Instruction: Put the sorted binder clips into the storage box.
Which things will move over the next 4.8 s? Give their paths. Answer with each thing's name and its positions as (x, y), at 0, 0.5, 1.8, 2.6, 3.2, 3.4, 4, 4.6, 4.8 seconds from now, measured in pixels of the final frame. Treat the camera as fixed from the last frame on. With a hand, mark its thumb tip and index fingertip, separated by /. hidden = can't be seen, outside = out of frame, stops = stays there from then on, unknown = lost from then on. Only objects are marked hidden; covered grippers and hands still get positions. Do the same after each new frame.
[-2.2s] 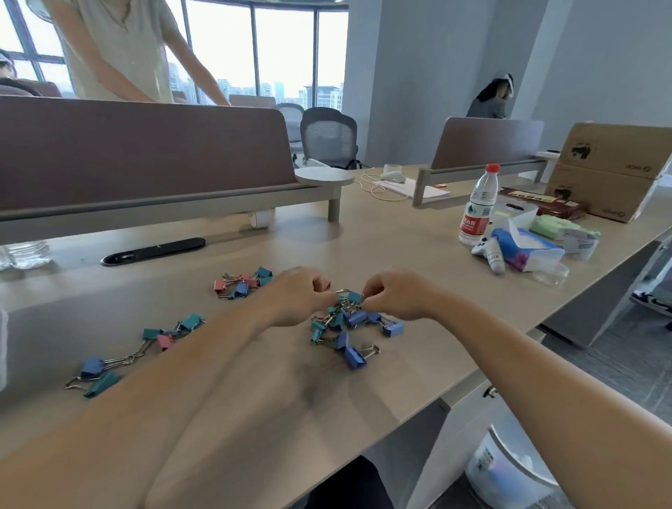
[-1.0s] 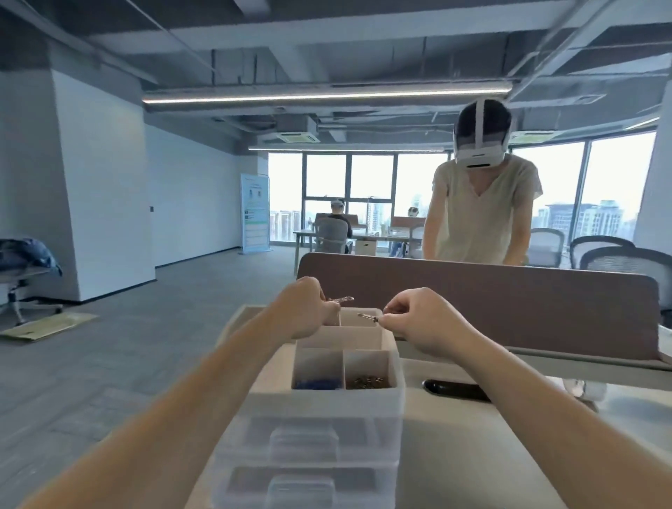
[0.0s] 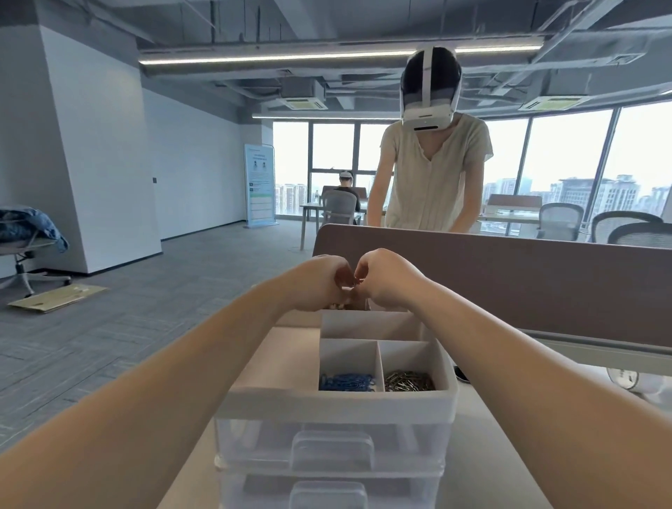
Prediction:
yellow binder clips: (355, 288) (336, 294) stops
left hand: (350, 294)/(350, 281) (318, 275)/(328, 272) outside outside outside outside/(563, 500) outside/(623, 506) outside outside
right hand: (351, 293)/(359, 288) (346, 290)/(337, 286) outside outside outside outside outside outside outside

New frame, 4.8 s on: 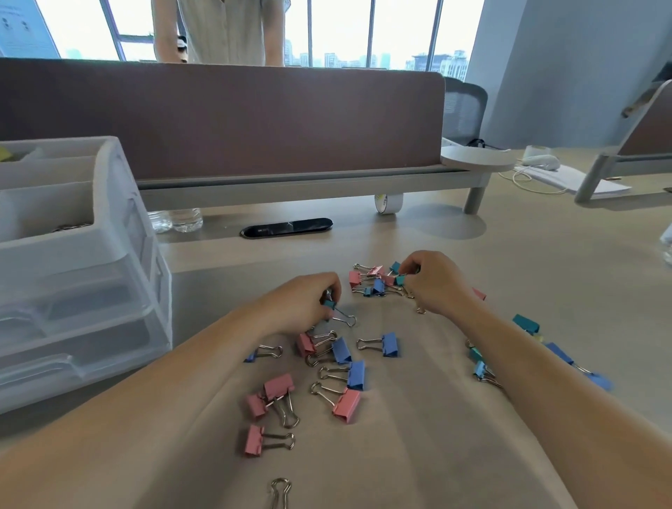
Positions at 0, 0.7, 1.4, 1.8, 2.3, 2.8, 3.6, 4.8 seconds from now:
bunch of teal binder clips: (331, 304) (358, 302) (354, 312) (304, 294) outside outside outside hidden
bunch of teal binder clips: (401, 279) (402, 278) (398, 273) (358, 264) outside outside hidden hidden
left hand: (332, 309)/(337, 299) (365, 282)/(366, 283) (359, 293)/(355, 295) (314, 265)/(307, 266) outside outside outside (393, 259)/(398, 258)
right hand: (418, 277)/(400, 273) (414, 269)/(405, 270) (397, 278)/(404, 274) (353, 263)/(359, 269) outside outside outside (444, 280)/(434, 282)

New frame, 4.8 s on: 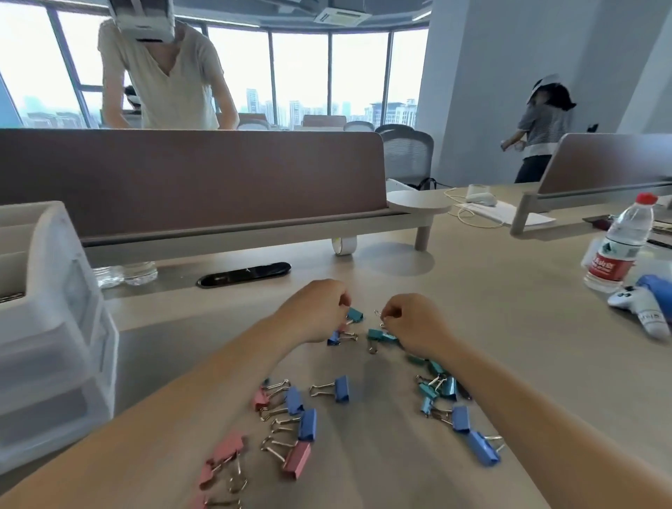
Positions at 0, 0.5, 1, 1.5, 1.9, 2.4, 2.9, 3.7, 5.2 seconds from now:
bunch of teal binder clips: (354, 315) (358, 312) (352, 294) (378, 315) (394, 321) (370, 304) (367, 298) (357, 303) outside
bunch of teal binder clips: (381, 336) (373, 334) (376, 331) (415, 310) (409, 312) (399, 324) (392, 315) (387, 320) outside
left hand: (342, 303)/(347, 301) (355, 319)/(360, 309) (357, 296)/(357, 290) (386, 321)/(386, 315) (399, 335)/(384, 325) (370, 313)/(363, 314) (366, 303)/(365, 304) (358, 309)/(356, 310) outside
right hand: (391, 319)/(381, 322) (379, 334)/(360, 332) (367, 336)/(370, 325) (424, 317)/(400, 303) (415, 317)/(411, 315) (391, 336)/(408, 329) (391, 319)/(393, 304) (381, 325)/(399, 323) outside

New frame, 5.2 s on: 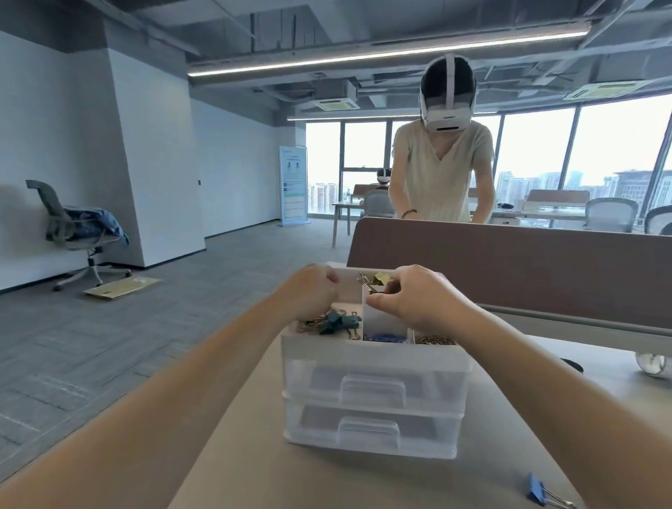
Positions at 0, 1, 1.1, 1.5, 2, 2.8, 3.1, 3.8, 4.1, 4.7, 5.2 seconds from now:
left hand: (333, 286)/(340, 284) (418, 313)/(425, 323) (478, 336)/(488, 349) outside outside outside outside outside outside outside outside
right hand: (367, 295)/(393, 306) (431, 320)/(420, 324) (484, 346)/(480, 359) outside outside outside outside outside outside outside outside

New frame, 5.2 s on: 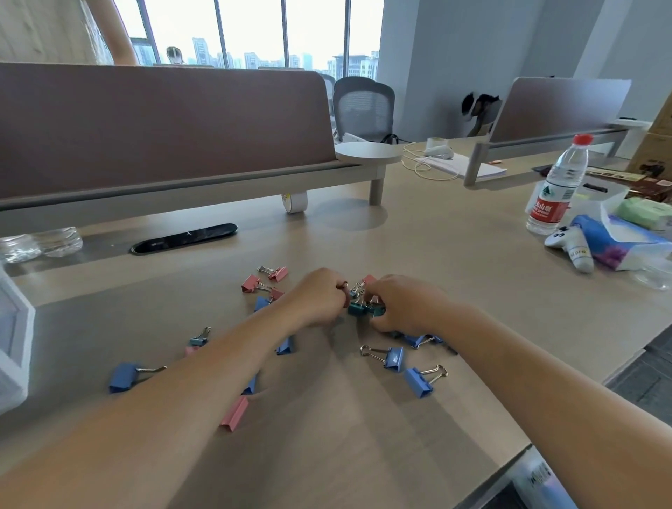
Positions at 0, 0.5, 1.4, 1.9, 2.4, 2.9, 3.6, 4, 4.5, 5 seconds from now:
bunch of teal binder clips: (348, 297) (355, 297) (323, 300) outside outside outside outside outside hidden hidden
bunch of teal binder clips: (376, 307) (374, 308) (354, 296) (65, 254) outside outside hidden hidden hidden hidden
left hand: (336, 297)/(343, 306) (365, 311)/(346, 308) (322, 307)/(311, 306) outside outside outside unknown
right hand: (371, 317)/(364, 295) (372, 320)/(369, 306) (354, 296)/(354, 290) (54, 259)/(52, 258) outside outside outside outside (313, 283)/(295, 285) (406, 298)/(396, 294)

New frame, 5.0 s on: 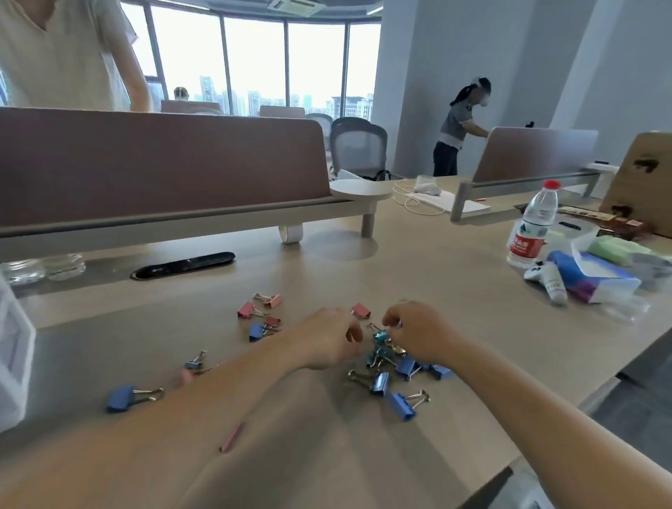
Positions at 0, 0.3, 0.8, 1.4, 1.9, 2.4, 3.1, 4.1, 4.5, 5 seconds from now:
bunch of teal binder clips: (374, 358) (374, 350) (366, 355) (353, 340) (347, 333) (344, 324) (341, 321) (367, 312) (377, 326) (317, 310)
bunch of teal binder clips: (381, 338) (381, 338) (381, 338) (381, 338) (378, 353) (369, 339) (357, 309) (415, 328) (414, 330) (353, 323)
left hand: (362, 343)/(361, 334) (369, 356)/(371, 346) (365, 356)/(365, 348) (344, 336)/(357, 337) (339, 337)/(354, 335) (341, 333)/(338, 344) (342, 318)/(325, 319) (361, 316)/(353, 321) (372, 327)/(366, 332) (312, 317)/(303, 324)
right hand: (393, 326)/(383, 322) (378, 328)/(383, 323) (377, 326)/(378, 325) (391, 328)/(379, 322) (371, 345)/(379, 336) (365, 344)/(373, 340) (349, 321)/(348, 312) (405, 324)/(406, 313) (401, 337)/(410, 326) (348, 309)/(358, 308)

